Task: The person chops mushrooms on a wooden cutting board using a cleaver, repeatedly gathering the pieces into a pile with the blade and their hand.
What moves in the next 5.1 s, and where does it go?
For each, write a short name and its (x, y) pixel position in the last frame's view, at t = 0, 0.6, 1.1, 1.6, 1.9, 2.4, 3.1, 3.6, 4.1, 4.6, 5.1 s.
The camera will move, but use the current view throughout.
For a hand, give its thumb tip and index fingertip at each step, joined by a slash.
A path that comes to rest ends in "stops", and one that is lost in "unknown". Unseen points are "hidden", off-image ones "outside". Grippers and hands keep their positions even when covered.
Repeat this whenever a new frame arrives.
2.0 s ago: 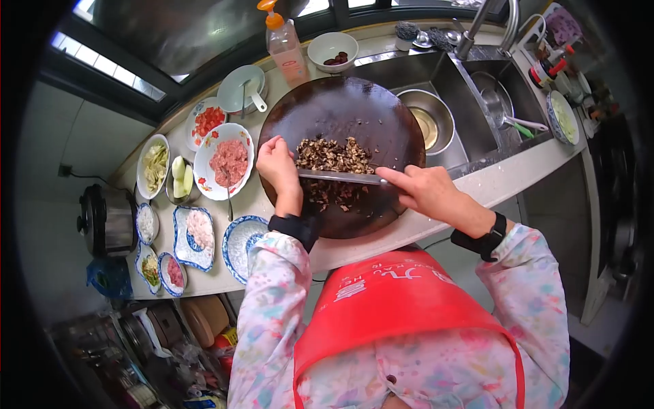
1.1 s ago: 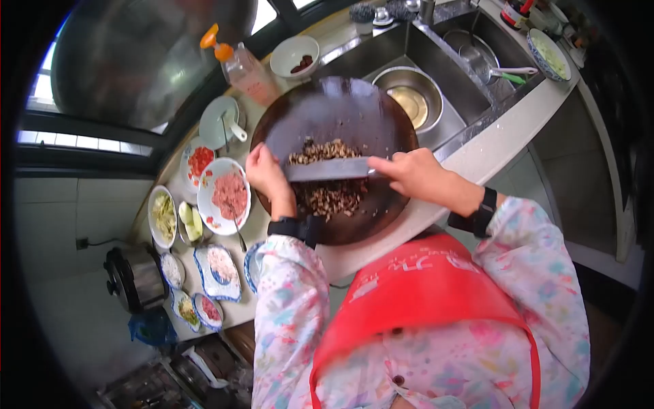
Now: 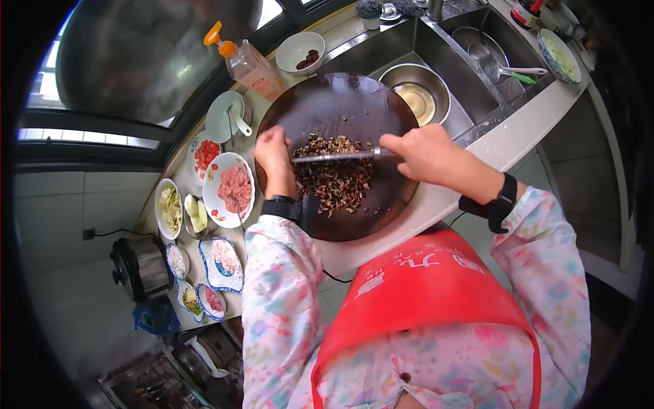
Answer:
steel cleaver: (341, 157) (345, 153) (338, 167) (334, 182) (337, 176) (355, 150) (322, 225) (306, 191) (308, 167) (323, 189) (343, 169)
left hand: (280, 129)/(282, 128) (280, 122)/(280, 122) (273, 133)/(274, 132) (273, 154)/(273, 153) (270, 145)/(272, 145) (288, 178)/(286, 172) (307, 219)/(307, 219) (312, 216)/(304, 207) (305, 194)/(300, 187) (264, 157)/(267, 149) (273, 157)/(273, 151)
right hand: (404, 164)/(396, 146) (404, 163)/(401, 150) (409, 177)/(395, 155) (403, 185)/(394, 169) (410, 178)/(402, 162) (422, 183)/(415, 163) (384, 243)/(358, 221) (375, 228)/(353, 205) (363, 198)/(344, 173) (386, 207)/(355, 192) (398, 167)/(397, 153)

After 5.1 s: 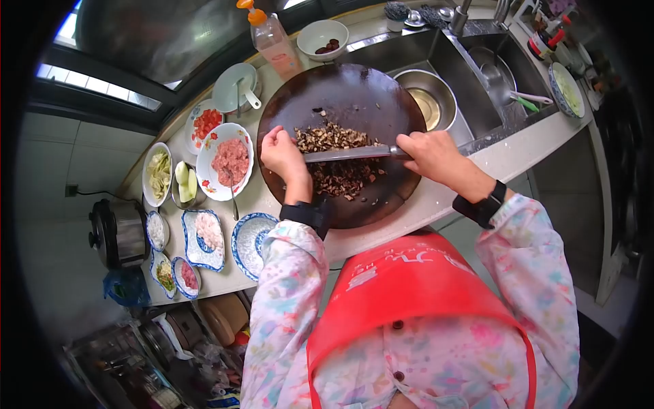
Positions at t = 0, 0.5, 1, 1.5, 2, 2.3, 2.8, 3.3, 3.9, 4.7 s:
steel cleaver: (350, 154) (348, 160) (342, 160) (342, 175) (344, 158) (344, 157) (345, 165) (357, 170) (376, 108) (351, 154)
left hand: (280, 132)/(280, 126) (277, 138)/(276, 131) (266, 138)/(268, 133) (265, 158)/(267, 152) (272, 148)/(273, 142) (268, 139)/(271, 137) (278, 146)/(279, 142) (359, 161)/(356, 144) (298, 150)/(291, 142) (269, 140)/(271, 132)
right hand: (404, 161)/(406, 147) (404, 159)/(406, 146) (404, 154)/(403, 143) (406, 168)/(404, 155) (404, 144)/(401, 134) (408, 145)/(406, 136) (406, 153)/(404, 144) (413, 166)/(416, 161) (431, 116)/(424, 100) (407, 161)/(400, 140)

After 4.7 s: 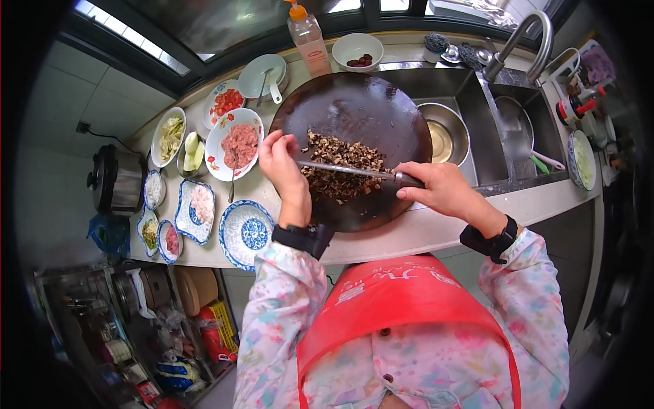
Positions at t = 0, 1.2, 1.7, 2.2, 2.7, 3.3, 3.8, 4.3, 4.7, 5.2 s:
steel cleaver: (350, 173) (350, 167) (422, 148) (346, 150) (319, 155) (332, 137) (379, 171) (384, 147) (430, 159) (358, 150)
left hand: (279, 138)/(283, 132) (283, 128)/(284, 126) (328, 212)/(314, 192) (337, 170)/(322, 155) (286, 173)/(284, 163) (315, 177)/(313, 166) (369, 181)/(337, 137) (396, 216)/(399, 208) (381, 207)/(383, 199) (308, 157)/(307, 149)
right hand: (401, 193)/(401, 171) (406, 187)/(399, 165) (440, 198)/(441, 191) (375, 211)/(381, 182) (369, 200)/(361, 170) (380, 181)/(372, 151) (430, 207)/(419, 183) (419, 201)/(418, 170) (450, 211)/(455, 186) (388, 210)/(389, 181)

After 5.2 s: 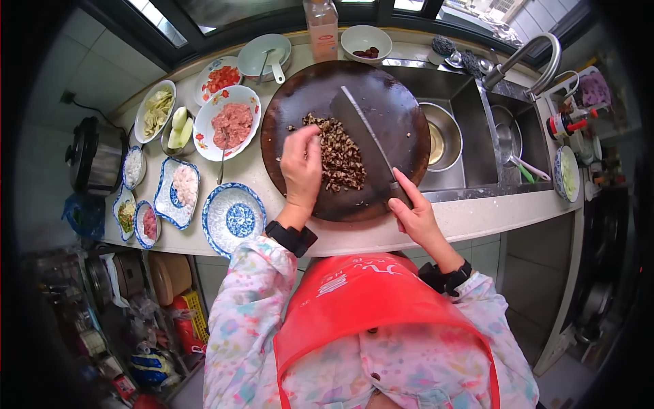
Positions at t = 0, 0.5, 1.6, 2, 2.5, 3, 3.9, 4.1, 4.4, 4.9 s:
steel cleaver: (366, 138) (349, 151) (342, 142) (339, 151) (341, 119) (349, 155) (338, 197) (336, 175) (338, 162) (343, 153)
pile of chopped mushrooms: (331, 154) (342, 147) stops
left hand: (315, 139)/(314, 131) (300, 100)/(297, 101) (279, 113)/(280, 116) (284, 122)/(284, 123) (282, 87)/(281, 89) (288, 118)/(286, 119) (277, 151)/(276, 151) (271, 133)/(270, 134) (278, 120)/(277, 121) (282, 115)/(280, 117)
right hand: (392, 201)/(394, 172) (396, 183)/(397, 153) (405, 149)/(406, 138) (409, 155)/(408, 145) (400, 123)/(397, 115) (410, 168)/(411, 156) (401, 210)/(404, 200) (402, 185)/(404, 176) (403, 175)/(401, 168) (405, 168)/(403, 159)

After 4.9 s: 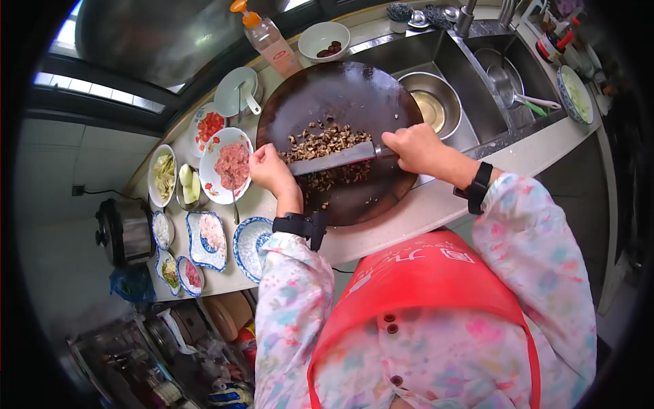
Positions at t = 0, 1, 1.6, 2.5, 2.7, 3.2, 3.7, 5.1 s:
steel cleaver: (335, 160) (332, 155) (342, 177) (341, 142) (359, 109) (377, 127) (301, 135) (311, 143)
left hand: (268, 144)/(267, 146) (263, 139)/(263, 140) (349, 159)/(346, 151) (322, 154)/(308, 146) (297, 147)/(290, 136) (327, 141)/(325, 137) (287, 183)/(287, 173) (297, 186)/(295, 186)
right hand: (400, 152)/(395, 144) (401, 145)/(396, 137) (400, 168)/(403, 167) (397, 170)/(403, 152) (412, 154)/(417, 130) (409, 165)/(409, 169) (354, 173)/(348, 137) (361, 173)/(349, 151)

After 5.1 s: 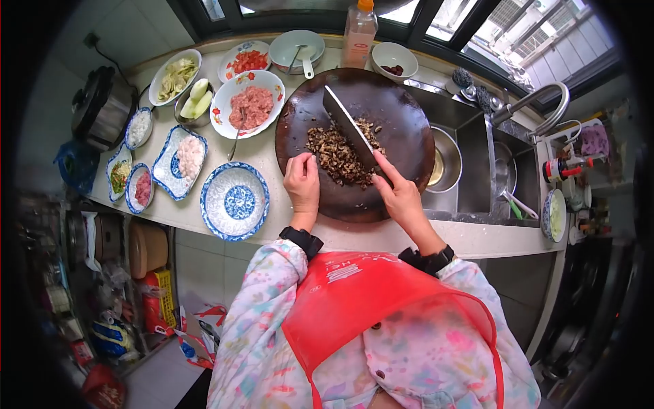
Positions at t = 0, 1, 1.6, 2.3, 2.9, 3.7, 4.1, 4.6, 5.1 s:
steel cleaver: (350, 129) (427, 171) (364, 134) (352, 125) (386, 139) (392, 160) (358, 151) (365, 151) (375, 141)
left hand: (311, 158)/(309, 157) (336, 145)/(321, 122) (321, 149)/(324, 131) (324, 160)/(327, 152) (348, 183)/(351, 177) (368, 183)/(377, 174) (322, 99)/(325, 95) (320, 94)/(319, 93) (325, 100)/(324, 99)
right hand: (377, 178)/(377, 154) (441, 214)/(445, 197) (388, 208)/(393, 177) (376, 175)/(376, 149) (402, 197)/(410, 172) (393, 216)/(402, 198) (389, 209)/(397, 181) (411, 184)/(409, 156) (430, 156)/(434, 147)

